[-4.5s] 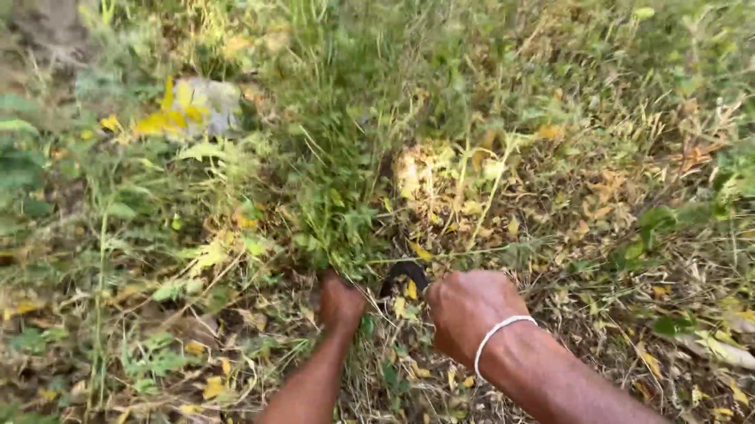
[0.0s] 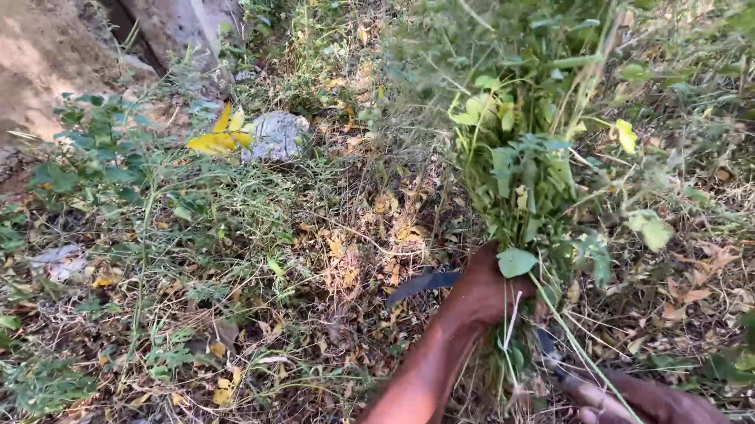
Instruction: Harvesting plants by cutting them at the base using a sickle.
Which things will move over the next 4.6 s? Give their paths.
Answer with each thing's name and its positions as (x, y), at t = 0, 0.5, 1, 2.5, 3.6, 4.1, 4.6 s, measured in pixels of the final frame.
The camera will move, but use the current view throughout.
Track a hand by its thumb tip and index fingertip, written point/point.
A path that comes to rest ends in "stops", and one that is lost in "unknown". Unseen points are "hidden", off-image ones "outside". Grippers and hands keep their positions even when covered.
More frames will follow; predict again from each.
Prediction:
curved sickle with wooden handle: hidden hidden (597, 294) (648, 298) (510, 314) (537, 300) (556, 289)
large bundle of leafy weeds and grass: (513, 165) (471, 158) (421, 164) (455, 160) (483, 163) (489, 166) (458, 139)
left hand: (534, 285)/(531, 260) (485, 259)/(486, 243) (431, 255)/(425, 238) (466, 255)/(460, 246) (501, 261)/(469, 244) (486, 262)/(472, 269) (455, 217)/(455, 225)

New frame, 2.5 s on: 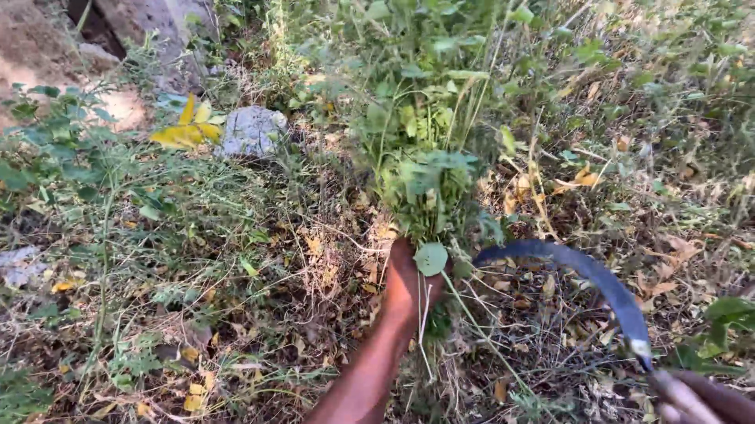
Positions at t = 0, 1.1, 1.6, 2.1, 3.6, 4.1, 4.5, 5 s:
curved sickle with wooden handle: (621, 300) (488, 319) (515, 302) (534, 290) (538, 257) (564, 269) (495, 248) (492, 290)
large bundle of leafy weeds and grass: (431, 165) (460, 166) (466, 170) (433, 144) (433, 176) (424, 171) (444, 168) (467, 151)
left hand: (443, 261)/(437, 253) (478, 266)/(447, 248) (463, 268)/(449, 275) (430, 224)/(431, 232) (426, 295)/(409, 269) (386, 269)/(405, 262) (415, 264)/(434, 264) (478, 252)/(464, 244)
right hand: (681, 403)/(685, 377) (494, 389)/(500, 357) unknown

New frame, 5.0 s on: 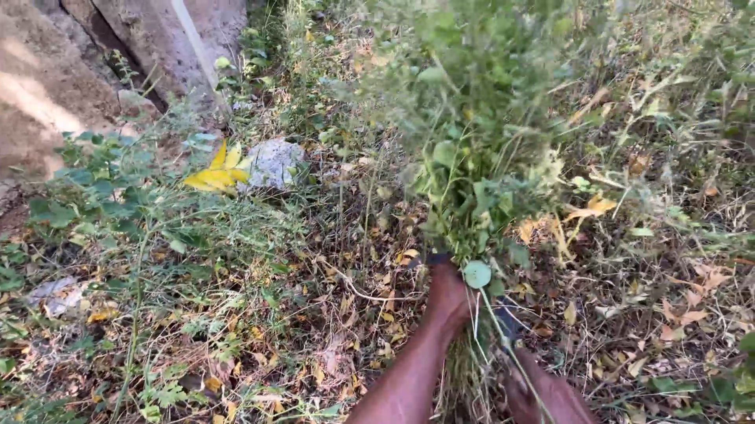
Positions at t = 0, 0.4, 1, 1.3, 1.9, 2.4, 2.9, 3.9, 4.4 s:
curved sickle with wooden handle: (505, 316) (509, 305) (513, 293) (520, 280) (510, 282) (500, 284) (493, 296) (451, 118) (418, 126)
large bundle of leafy weeds and grass: (472, 177) (454, 184) (345, 161) (348, 165) (398, 167) (346, 146) (387, 201) (448, 228) (486, 208)
left hand: (487, 278)/(474, 269) (460, 280)/(440, 259) (405, 256)/(393, 247) (398, 262)/(390, 264) (404, 261)/(394, 242) (359, 243)/(355, 230) (360, 327)/(339, 289) (355, 356)/(346, 328) (461, 294)/(443, 225)

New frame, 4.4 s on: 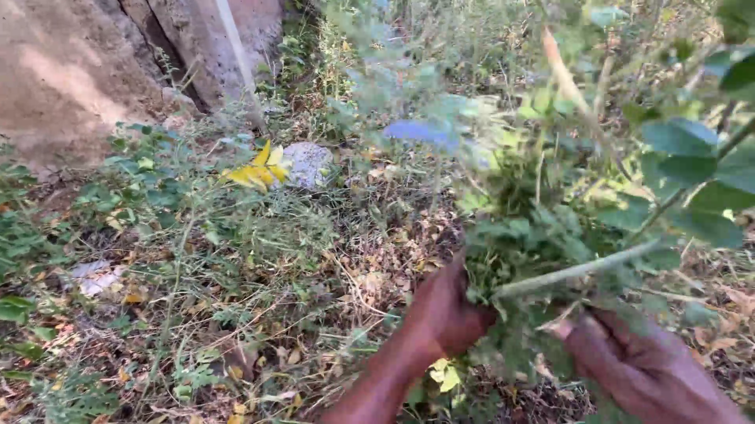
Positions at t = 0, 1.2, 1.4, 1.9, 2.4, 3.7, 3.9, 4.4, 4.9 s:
curved sickle with wooden handle: (460, 146) (725, 72) (633, 76) (585, 195) (608, 242) (614, 328) (642, 329) outside outside
large bundle of leafy weeds and grass: (537, 236) outside stops
left hand: (502, 320)/(483, 247) outside/(588, 420) outside/(568, 405) (602, 387)/(572, 313) (625, 401)/(606, 301) outside outside (662, 419)/(674, 411) outside/(715, 413)
right hand: (574, 337)/(573, 330) (738, 157)/(730, 140) (674, 179)/(680, 183) (661, 288)/(657, 270) (701, 378)/(700, 350) outside/(665, 404) outside/(687, 415) outside outside

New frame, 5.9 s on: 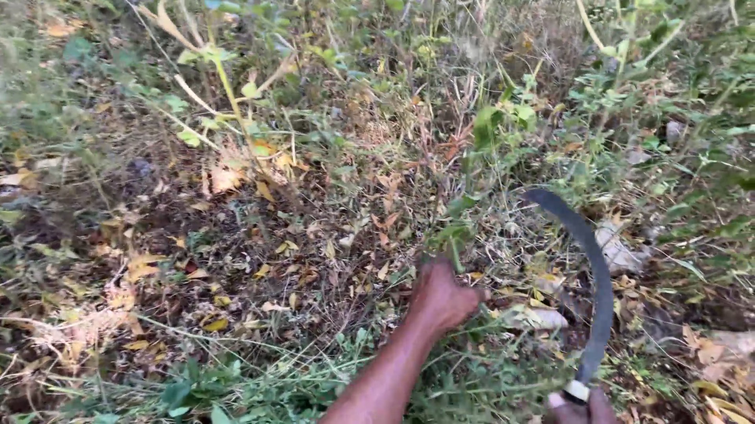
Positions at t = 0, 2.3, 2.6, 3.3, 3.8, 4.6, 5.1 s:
curved sickle with wooden handle: (602, 300) hidden hidden (481, 258) (482, 290) (468, 294) (465, 268)
small bunch of broad-leaved stems: (458, 218) (417, 205) (393, 173) (418, 155) (462, 184) (471, 194) (429, 173)
left hand: (484, 295)/(449, 251) (412, 252)/(411, 259) (405, 207)/(407, 222) (431, 218)/(427, 223) (466, 215)/(445, 215) (467, 236)/(463, 224) (429, 217)/(432, 221)

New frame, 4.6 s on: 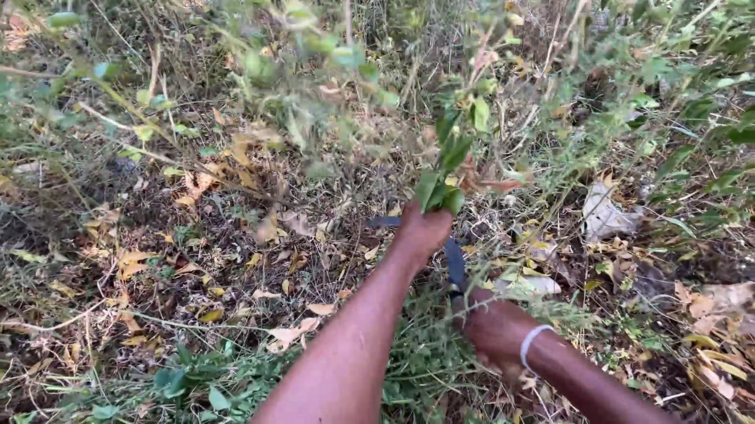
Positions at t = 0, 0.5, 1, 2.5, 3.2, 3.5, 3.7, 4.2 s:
curved sickle with wooden handle: (455, 265) (451, 240) (447, 219) (381, 278) (491, 265) (580, 312) (660, 330) (505, 279)
small bunch of broad-leaved stems: (446, 165) (400, 144) (324, 143) (359, 169) (463, 95) (516, 131) (534, 149) (537, 159)
left hand: (451, 208)/(447, 197) (410, 192)/(414, 196) (337, 197)/(322, 201) (368, 234)/(373, 239) (472, 156)/(464, 166) (513, 208)/(501, 201) (514, 224)/(500, 217) (532, 226)/(513, 191)

